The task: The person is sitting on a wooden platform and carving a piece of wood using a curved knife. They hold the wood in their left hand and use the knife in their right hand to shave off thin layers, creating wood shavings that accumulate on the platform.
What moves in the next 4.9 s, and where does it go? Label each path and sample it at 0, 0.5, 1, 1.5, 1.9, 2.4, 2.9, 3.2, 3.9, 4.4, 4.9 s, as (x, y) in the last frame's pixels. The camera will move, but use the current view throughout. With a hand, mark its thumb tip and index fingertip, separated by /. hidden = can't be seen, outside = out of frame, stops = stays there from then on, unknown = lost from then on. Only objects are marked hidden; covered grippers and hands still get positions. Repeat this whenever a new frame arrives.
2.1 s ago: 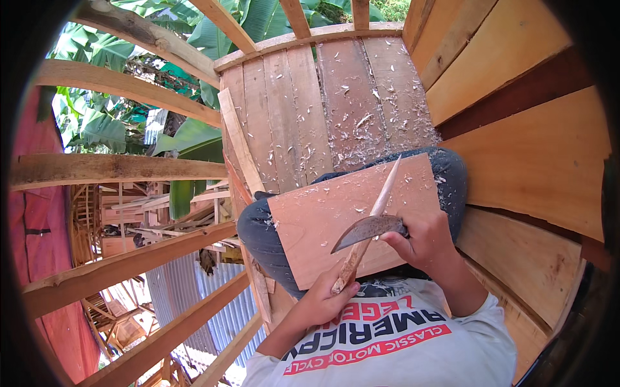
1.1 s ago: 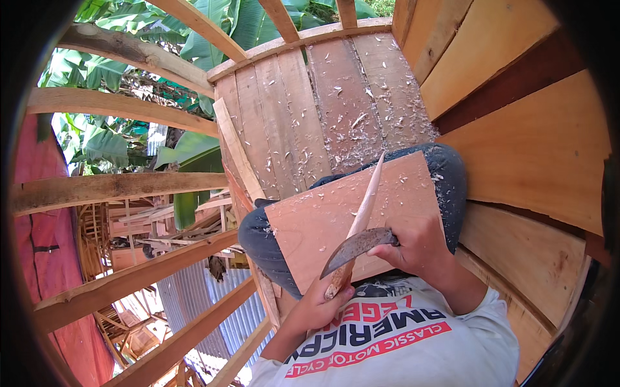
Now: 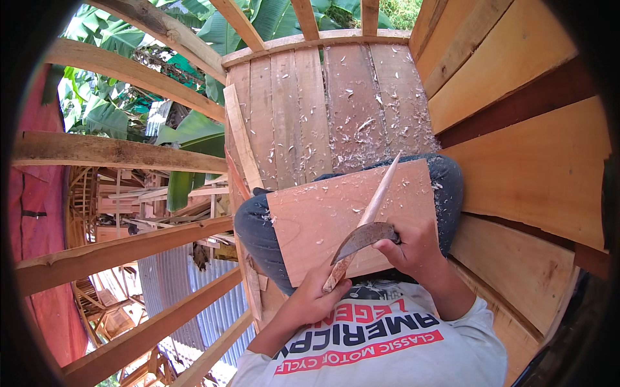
curved carving knife: (373, 233) (378, 224) (402, 193) (413, 211) (432, 190) (392, 216) (392, 204) (374, 229) (382, 192) (372, 210) (370, 229)
pointed carved wood piece: (365, 221) (358, 249) (378, 248) (377, 242) (372, 248) (355, 248) (358, 245) (354, 238) (343, 231) (346, 242) (345, 256)
left hand: (348, 280)/(345, 270) (356, 281)/(350, 272) (364, 284)/(357, 279) (359, 290)/(356, 279) (349, 289)/(346, 278) (339, 281)/(333, 272) (343, 282)/(338, 272) (345, 279)/(338, 269) (338, 280)/(336, 271) (340, 286)/(339, 274) (344, 284)/(342, 271)
right hand: (381, 220)/(399, 220) (376, 224)/(400, 218) (409, 186)/(416, 200) (419, 194)/(413, 225) (410, 203)/(421, 202) (378, 223)/(405, 220) (380, 220)/(402, 218) (377, 220)/(400, 219) (372, 215)/(390, 213) (372, 229)/(392, 221) (374, 228)/(394, 225)

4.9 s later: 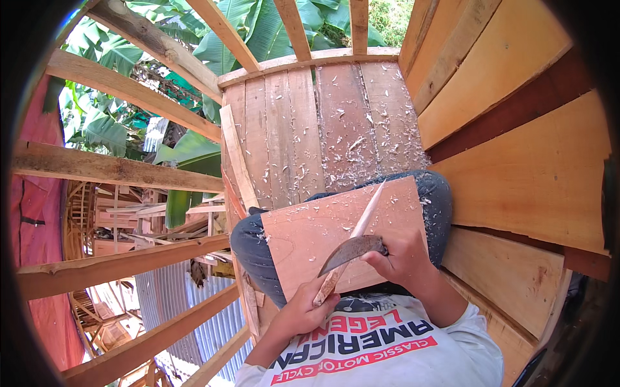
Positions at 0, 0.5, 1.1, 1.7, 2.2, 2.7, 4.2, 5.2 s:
curved carving knife: (358, 246) (376, 224) (371, 229) (372, 210) (379, 221) (400, 235) (386, 180) (380, 202)
pointed carved wood piece: (337, 272) (346, 256) (349, 244) (307, 225) (307, 219) (319, 217) (329, 260) (324, 262)
left hand: (337, 299)/(334, 286) (338, 290)/(334, 281) (346, 279)/(341, 268) (318, 251)/(310, 248) (325, 249)/(296, 237) (331, 248)/(303, 231) (323, 300)/(325, 266) (320, 304)/(320, 271)
right hand: (362, 245)/(382, 241) (372, 225)/(391, 231) (369, 239)/(377, 246) (382, 228)/(396, 226) (398, 248)/(404, 236) (416, 266)/(420, 249) (386, 206)/(405, 215) (381, 217)/(404, 221)

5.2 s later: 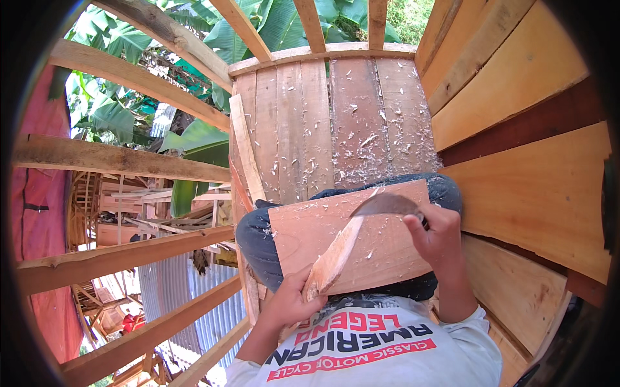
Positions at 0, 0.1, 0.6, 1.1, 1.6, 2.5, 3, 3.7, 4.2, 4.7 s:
curved carving knife: (392, 204) (358, 243) (356, 241) (356, 215) (346, 225) (381, 230) (392, 169) (398, 187) (361, 238) (333, 251)
pointed carved wood piece: (331, 261) (330, 269) (326, 270) (318, 263) (318, 267) (346, 256) (324, 260) (332, 257) (330, 258) (320, 271)
left hand: (325, 303)/(327, 269) (325, 303)/(327, 270) (322, 303)/(322, 274) (317, 303)/(318, 272) (319, 300)/(320, 268) (341, 291)/(343, 261) (322, 300)/(320, 271) (323, 296)/(322, 271) (327, 293)/(327, 264) (320, 298)/(317, 262)
right hand: (392, 220)/(415, 226) (378, 233)/(404, 234) (372, 243)/(402, 237) (365, 231)/(395, 225) (357, 239)/(387, 233) (374, 243)/(401, 235) (387, 208)/(414, 212) (389, 207)/(413, 214) (364, 241)/(393, 233) (349, 244)/(384, 232)

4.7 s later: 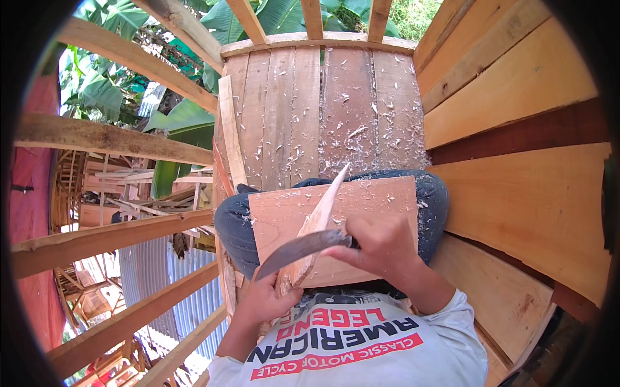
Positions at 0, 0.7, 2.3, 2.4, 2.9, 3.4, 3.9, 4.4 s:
curved carving knife: (312, 244) (343, 194) (404, 179) (404, 180) (356, 227) (340, 232) (336, 252) (338, 248)
pointed carved wood piece: (298, 263) (289, 251) (341, 240) (341, 242) (335, 243) (337, 218) (337, 233) (332, 231)
left hand: (297, 292)/(295, 254) (291, 296)/(288, 260) (327, 289)/(337, 262) (324, 293)/(337, 281) (321, 284)/(321, 273) (320, 295)/(321, 281) (322, 301)/(322, 287) (319, 301)/(319, 287)
right hand: (329, 238)/(366, 228) (350, 222)/(381, 222) (366, 218)/(363, 224) (370, 218)/(365, 225) (359, 236)/(383, 233) (340, 246)/(374, 242) (347, 249)/(374, 242) (343, 256)/(373, 248)

